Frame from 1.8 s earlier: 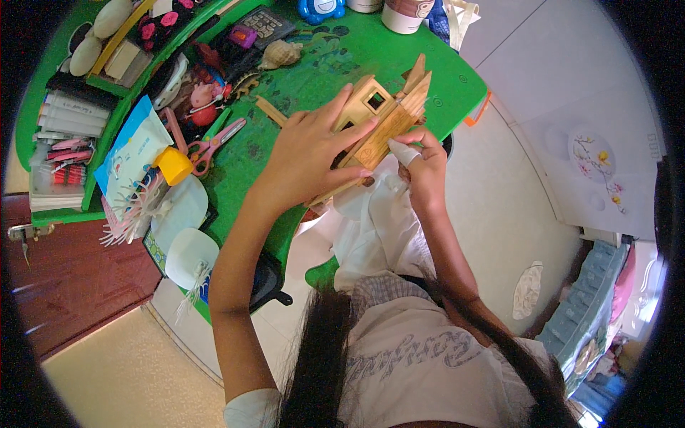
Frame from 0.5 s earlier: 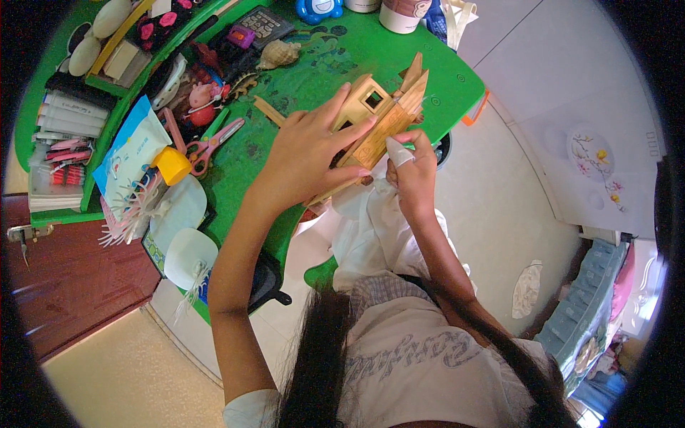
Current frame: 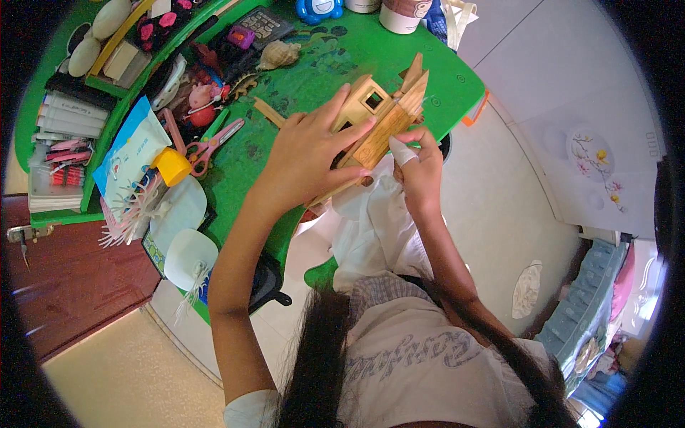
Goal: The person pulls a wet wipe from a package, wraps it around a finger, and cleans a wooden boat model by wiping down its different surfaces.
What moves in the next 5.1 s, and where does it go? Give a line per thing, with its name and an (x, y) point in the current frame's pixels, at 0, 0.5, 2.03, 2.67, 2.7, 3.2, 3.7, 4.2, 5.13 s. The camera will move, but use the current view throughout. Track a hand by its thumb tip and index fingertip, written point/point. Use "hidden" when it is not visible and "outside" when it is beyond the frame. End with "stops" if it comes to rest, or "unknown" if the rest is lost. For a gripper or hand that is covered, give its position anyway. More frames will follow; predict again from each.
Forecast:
white wet wipe: (384, 180) (382, 181) (378, 183) (380, 186) (380, 186) (381, 183) (382, 184) (381, 184) (372, 197)
left hand: (364, 177)/(375, 120) (364, 178)/(375, 120) (365, 177)/(376, 118) (366, 177)/(374, 119) (366, 177)/(375, 120) (366, 179)/(375, 120) (361, 187)/(375, 120) (338, 204)/(366, 133) (335, 205)/(365, 135)
right hand: (391, 143)/(397, 140) (387, 150)/(392, 145) (388, 151)/(392, 143) (385, 154)/(389, 148) (384, 155)/(388, 147) (387, 151)/(390, 145) (386, 148)/(390, 144) (387, 148)/(392, 142) (377, 180)/(380, 166)

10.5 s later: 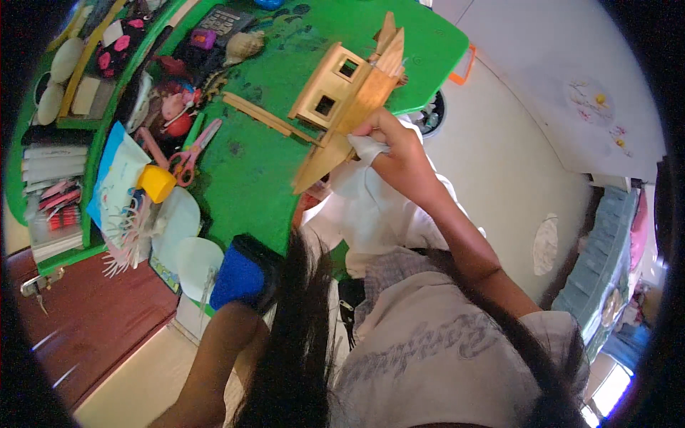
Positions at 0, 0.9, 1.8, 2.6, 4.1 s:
right hand: (361, 152)/(359, 132) (366, 147)/(359, 133) (378, 151)/(362, 134) (382, 153)/(364, 134) (377, 149)/(362, 134)

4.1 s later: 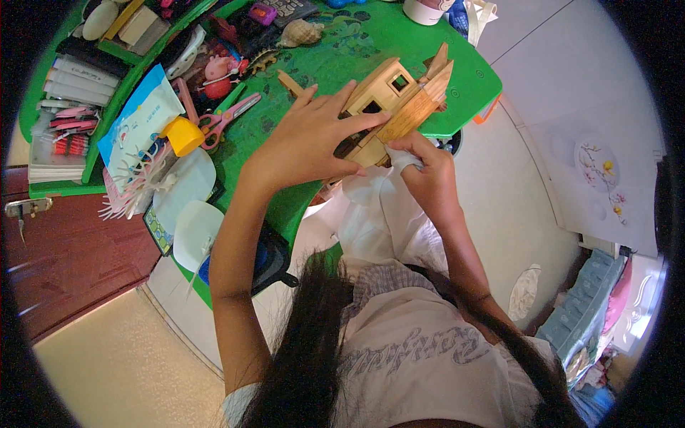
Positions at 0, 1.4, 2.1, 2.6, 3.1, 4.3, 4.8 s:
right hand: (401, 162)/(392, 145) (396, 156)/(388, 140) (402, 165)/(393, 145) (391, 150)/(389, 141) (397, 160)/(394, 141) (401, 157)/(399, 147) (387, 148)/(388, 137)

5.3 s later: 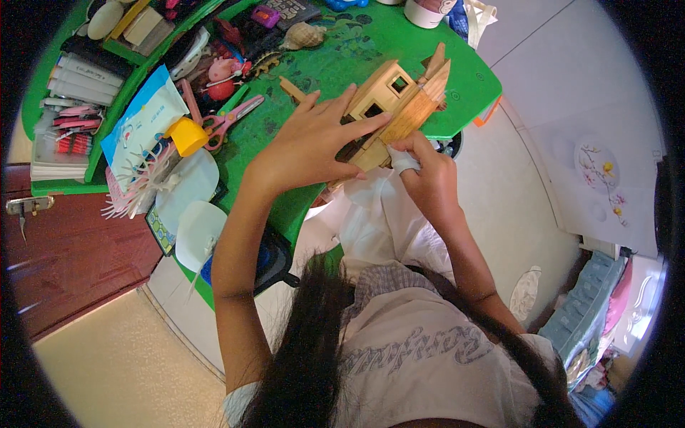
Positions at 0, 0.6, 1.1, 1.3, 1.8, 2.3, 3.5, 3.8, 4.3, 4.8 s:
wooden boat model: (395, 112) (391, 112) (379, 111) (380, 111) (378, 110) hidden (377, 109) stops
white wet wipe: (384, 183) (400, 177) (400, 173) (398, 172) (398, 175) (398, 176) (402, 181) stops
left hand: (355, 175)/(392, 116) (351, 190)/(391, 121) (358, 188)/(359, 113) (370, 159)/(393, 98) (356, 147)/(384, 89) unknown
right hand: (402, 164)/(398, 145) (405, 143)/(416, 131) (401, 139)/(405, 125) (400, 137)/(404, 123) (396, 144)/(400, 129) (395, 146)/(401, 130) (405, 151)/(408, 147) (404, 152)/(407, 151) (401, 148)/(402, 146) (406, 146)/(407, 146)

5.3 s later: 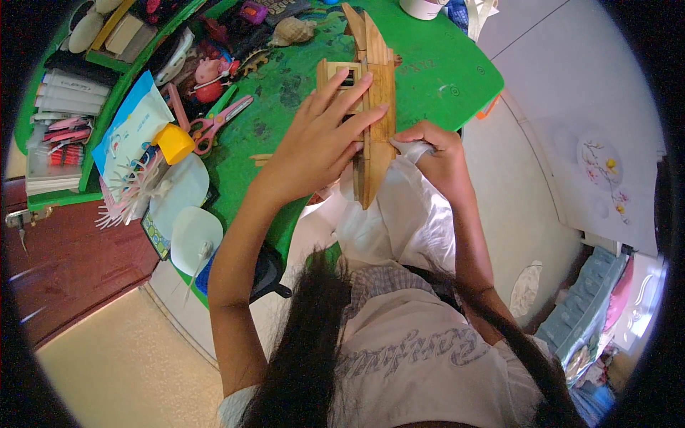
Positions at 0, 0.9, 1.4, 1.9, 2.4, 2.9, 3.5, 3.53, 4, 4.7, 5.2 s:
white wet wipe: (397, 175) (390, 173) (396, 172) (394, 173) (392, 173) (411, 161) (403, 178) (402, 178) (398, 176) (395, 176) (394, 184)
right hand: (408, 150)/(399, 137) (395, 152)/(382, 139) (418, 156)/(399, 141) (411, 155)/(394, 140) (401, 153)/(381, 137) (431, 151)/(415, 134) (406, 154)/(408, 147) (405, 153)/(407, 148) (400, 147)/(399, 143) (403, 154)/(397, 144) (405, 166)/(399, 157)

